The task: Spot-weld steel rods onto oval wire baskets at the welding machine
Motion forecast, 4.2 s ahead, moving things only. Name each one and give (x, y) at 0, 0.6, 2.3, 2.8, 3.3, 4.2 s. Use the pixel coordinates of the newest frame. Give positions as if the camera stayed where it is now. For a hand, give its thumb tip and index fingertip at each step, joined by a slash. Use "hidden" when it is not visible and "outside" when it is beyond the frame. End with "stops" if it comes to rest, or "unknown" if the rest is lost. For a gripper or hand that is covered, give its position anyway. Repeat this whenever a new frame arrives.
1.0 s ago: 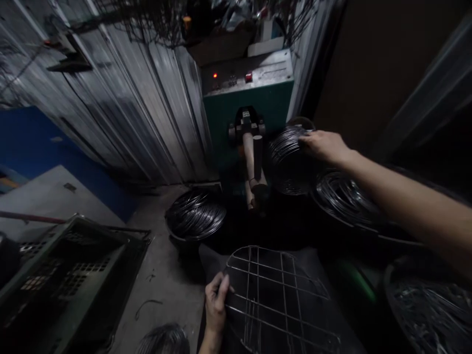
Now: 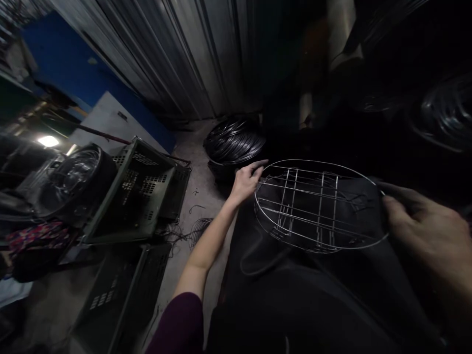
left hand: (262, 171)/(267, 164) (268, 184)/(270, 175) (273, 190)/(272, 172) (273, 188)/(269, 174) (273, 187)/(273, 174) (271, 187)/(275, 175)

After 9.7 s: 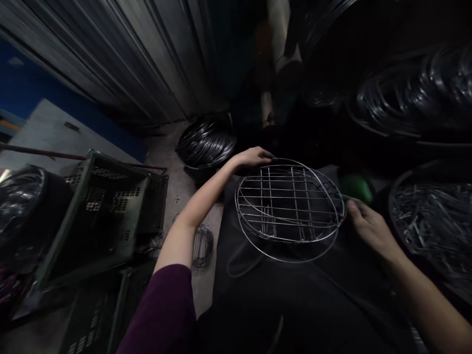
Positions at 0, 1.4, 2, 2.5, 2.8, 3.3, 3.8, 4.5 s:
oval wire basket: (289, 205) (294, 204) (294, 204) (295, 205) (294, 205) (299, 208) (294, 203) (280, 199)
oval wire ring: (289, 203) (294, 202) (295, 203) (296, 204) (296, 204) (300, 207) (295, 202) (280, 199)
oval wire ring: (291, 210) (296, 204) (298, 205) (299, 206) (299, 206) (302, 208) (297, 204) (277, 199)
left hand: (270, 161)/(278, 161) (241, 197)/(242, 187) (241, 196)/(244, 187) (241, 193)/(239, 184) (242, 194)/(245, 186) (232, 189)/(233, 181) (243, 191)/(246, 182) (239, 186)/(235, 177)
right hand: (347, 199)/(339, 199) (345, 201)/(340, 200) (330, 209)/(338, 201) (331, 208)/(337, 200) unknown

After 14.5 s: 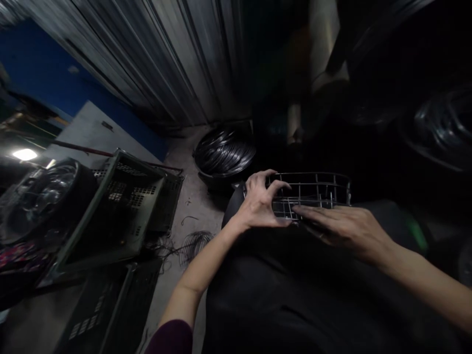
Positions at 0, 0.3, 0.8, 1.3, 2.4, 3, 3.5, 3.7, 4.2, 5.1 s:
oval wire basket: (304, 198) (313, 193) (314, 171) (312, 158) (303, 154) (303, 145) (293, 157) (291, 166) (302, 178) (310, 162)
left hand: (292, 224)/(289, 187) (292, 229)/(296, 186) (293, 202)/(295, 163) (293, 183)/(297, 146) (287, 164)/(290, 128) (274, 162)/(262, 119) (267, 173)/(245, 134) (270, 186)/(261, 147) (280, 198)/(283, 163) (286, 183)/(288, 146)
right hand: (310, 220)/(295, 209) (313, 215)/(300, 208) (313, 192)/(301, 187) (313, 172)/(303, 167) (317, 145)/(321, 147) (398, 145)/(369, 150) unknown

